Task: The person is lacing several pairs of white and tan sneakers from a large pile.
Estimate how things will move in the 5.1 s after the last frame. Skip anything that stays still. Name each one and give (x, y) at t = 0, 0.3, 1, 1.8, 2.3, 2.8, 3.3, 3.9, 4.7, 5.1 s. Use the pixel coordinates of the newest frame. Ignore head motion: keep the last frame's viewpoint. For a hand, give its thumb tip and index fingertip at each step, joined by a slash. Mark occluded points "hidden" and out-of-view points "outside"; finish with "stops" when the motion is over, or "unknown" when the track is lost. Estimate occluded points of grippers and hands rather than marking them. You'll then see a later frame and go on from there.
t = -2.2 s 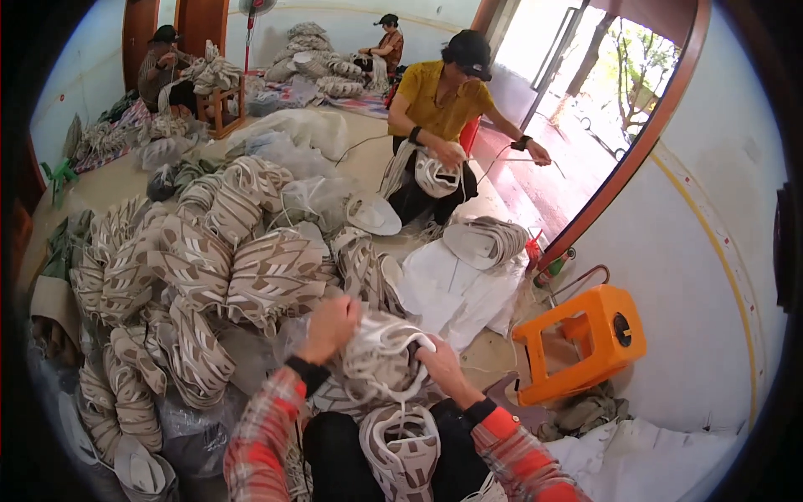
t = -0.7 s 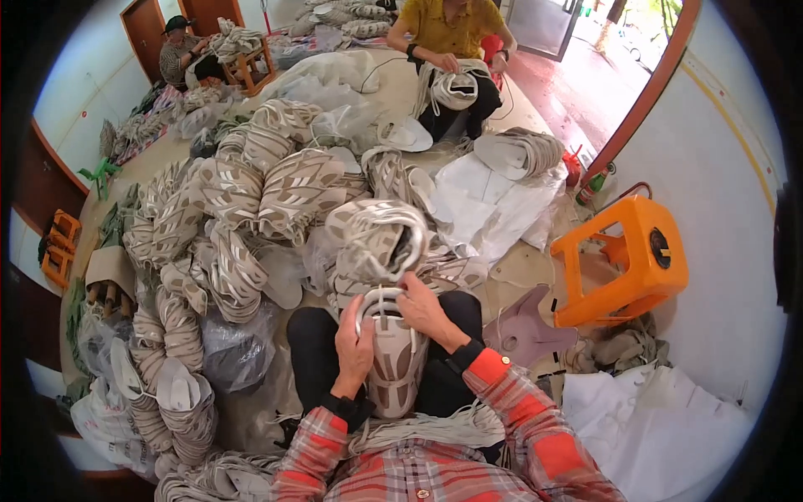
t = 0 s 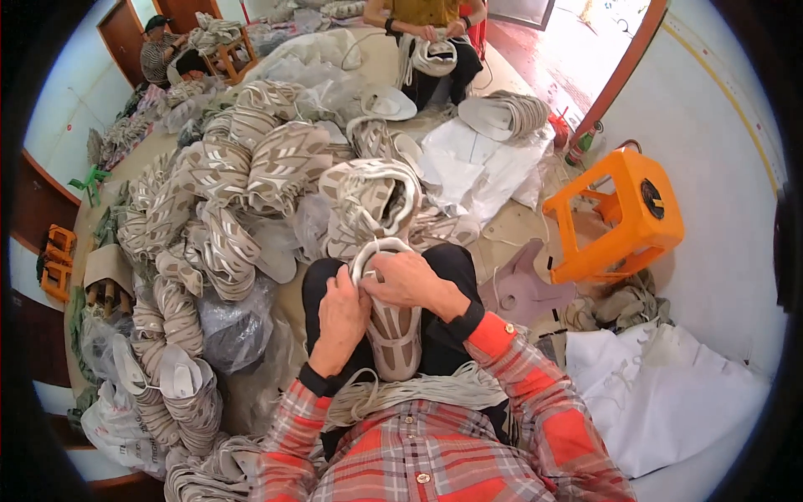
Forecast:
white and tan sneaker upper: (391, 314) (393, 314) (391, 304) (391, 304) (391, 304) (391, 304) (388, 300) stops
flat white shoelace: hidden hidden (406, 390) (313, 413) (298, 333) (381, 360) (395, 339) (394, 339) (397, 332) (386, 328)
left hand: (358, 288)/(351, 273) (365, 300)/(357, 282) (367, 396)/(374, 384) (224, 420)/(235, 423) unknown
right hand: (373, 276)/(379, 269) (372, 285)/(375, 277) (446, 378)/(444, 374) (427, 397)/(420, 395) (530, 284)/(526, 283) (591, 292)/(587, 286) (414, 338)/(413, 331) (414, 342)/(410, 332) (503, 357)/(499, 337) (585, 346)/(580, 328)

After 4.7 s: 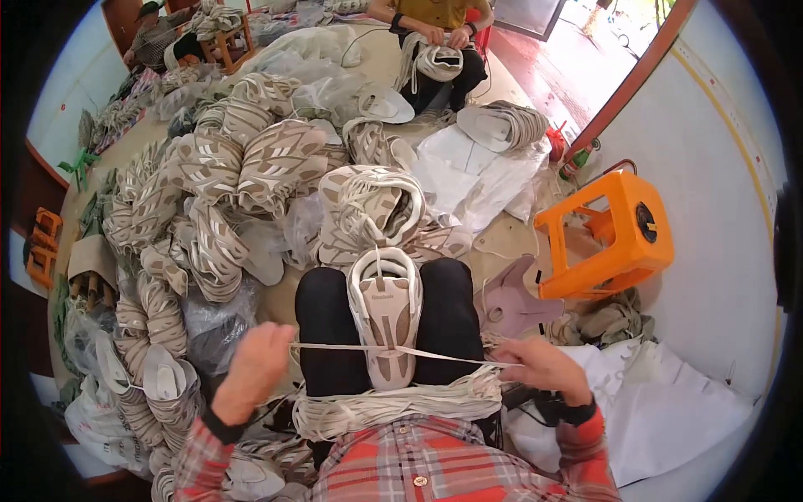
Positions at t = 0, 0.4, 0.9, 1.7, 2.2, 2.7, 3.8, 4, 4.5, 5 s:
white and tan sneaker upper: (386, 318) (386, 318) (386, 318) (386, 318) (386, 318) (386, 318) (380, 337) (381, 334) (379, 317) (377, 315)
flat white shoelace: (389, 350) (383, 353) (383, 351) (396, 336) (389, 346) (390, 354) (403, 378) (381, 419) (397, 351) (390, 349)
left hand: (291, 354)/(296, 344) (211, 330)/(214, 324) unknown
right hand: (494, 376)/(490, 356) (576, 369)/(572, 351) (617, 326)/(619, 320) (536, 267)/(511, 249) (396, 327)/(390, 320) (396, 332)/(395, 331) (761, 241)/(748, 221) (744, 268)/(735, 252) (414, 340)/(418, 337) (401, 347)/(405, 347)

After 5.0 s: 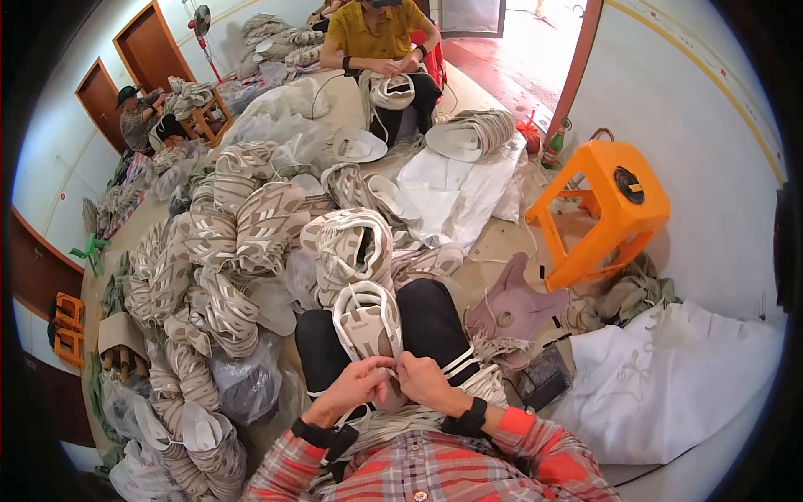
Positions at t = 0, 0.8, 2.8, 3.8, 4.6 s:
flat white shoelace: (389, 370) (386, 373) (335, 355) (365, 388) (375, 374)
left hand: (384, 372)/(395, 366) (349, 334)/(349, 325) (115, 279)/(116, 266) (217, 453)/(220, 454) (366, 381)/(369, 384)
right hand: (401, 367)/(405, 366) (414, 374)/(414, 366) (344, 346)/(356, 354) (435, 353)/(442, 354) (383, 367)/(378, 359)

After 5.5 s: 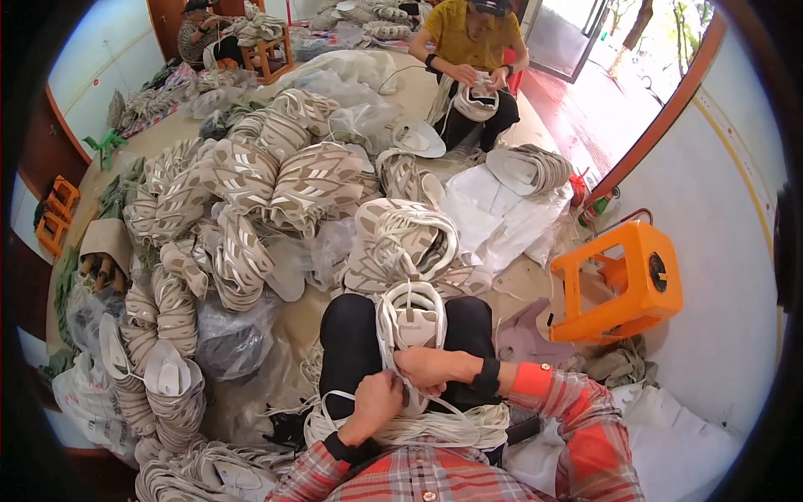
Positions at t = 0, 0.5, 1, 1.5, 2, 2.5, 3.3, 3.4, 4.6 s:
flat white shoelace: (409, 387) (415, 375) (424, 373) (417, 372) (408, 373) (422, 376) (426, 376) (424, 374) (392, 370)
left hand: (398, 382)/(392, 386) (414, 382)/(398, 387) (373, 410)/(375, 409) (403, 363)/(413, 346) (298, 352)/(305, 346) (422, 371)/(425, 365) (416, 367)/(420, 362) (405, 354)/(411, 348) (71, 296)/(71, 289)
right hand: (413, 375)/(415, 377) (477, 283)/(473, 278) (695, 262)/(692, 256) (687, 313)/(686, 306) (443, 376)/(446, 373) (436, 377)/(436, 373) (433, 379)/(433, 371) (437, 379)/(437, 371) (428, 367)/(423, 360)

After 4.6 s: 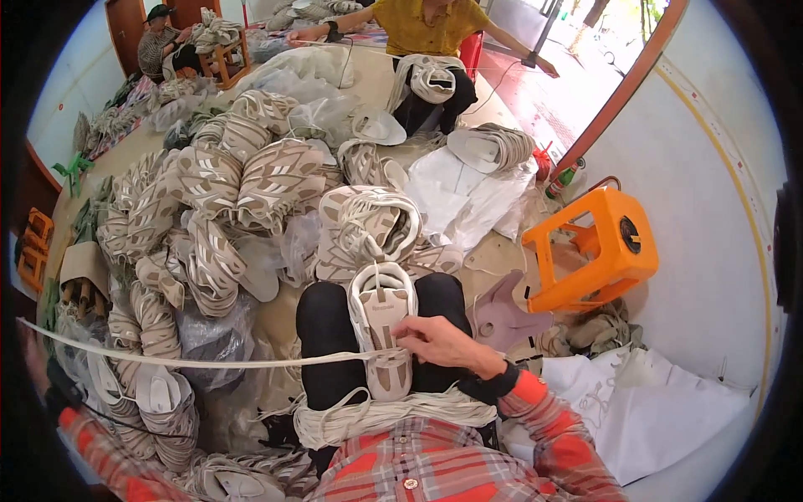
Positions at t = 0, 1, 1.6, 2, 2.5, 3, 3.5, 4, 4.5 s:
flat white shoelace: (371, 355) (376, 355) (373, 356) (383, 345) (392, 345) (400, 341) (392, 346) (402, 343) (401, 344)
left hand: (57, 326)/(57, 319) (361, 348)/(359, 347) (363, 345)/(361, 350) (263, 390)/(276, 382) (359, 381)/(364, 371) (336, 365)/(339, 351) (356, 369)/(355, 354) (397, 340)/(399, 329) (401, 331)/(398, 321)
right hand: (404, 346)/(398, 340) (388, 352)/(381, 336) (383, 352)/(378, 345) (485, 272)/(479, 276) (628, 261)/(625, 267) (678, 235)/(672, 241) (602, 289)/(602, 283) (424, 344)/(423, 337) (420, 340)/(419, 335)

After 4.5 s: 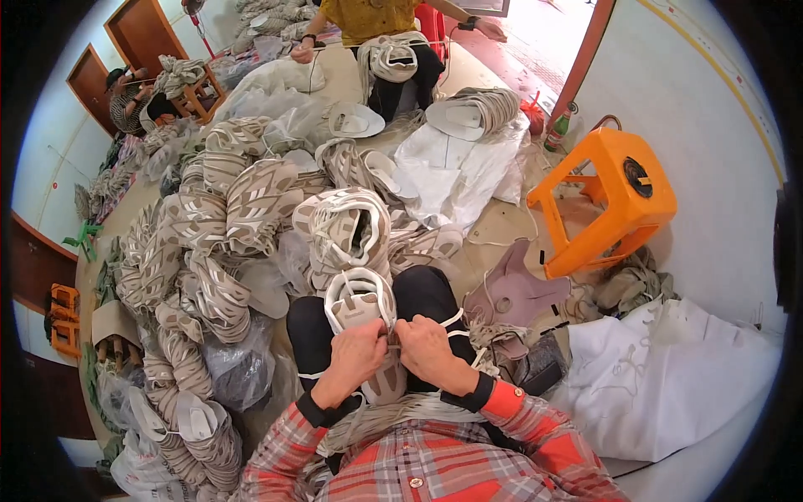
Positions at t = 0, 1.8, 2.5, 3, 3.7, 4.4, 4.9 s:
white and tan sneaker upper: (366, 329) (366, 335) (362, 337) (362, 337) (338, 385) (338, 385) (360, 345)
flat white shoelace: (390, 348) (372, 346) (372, 347) (363, 341) (254, 366) hidden (396, 336)
left hand: (383, 336)/(380, 325) (344, 311)/(345, 295) (345, 338)/(330, 315) (316, 346)/(317, 341) (204, 351)/(198, 344) (100, 272)/(87, 249) (362, 306)/(361, 297)
right hand: (407, 341)/(405, 336) (367, 313)/(371, 293) (371, 308)/(366, 292) (380, 325)/(374, 313) (243, 346)/(255, 358) unknown

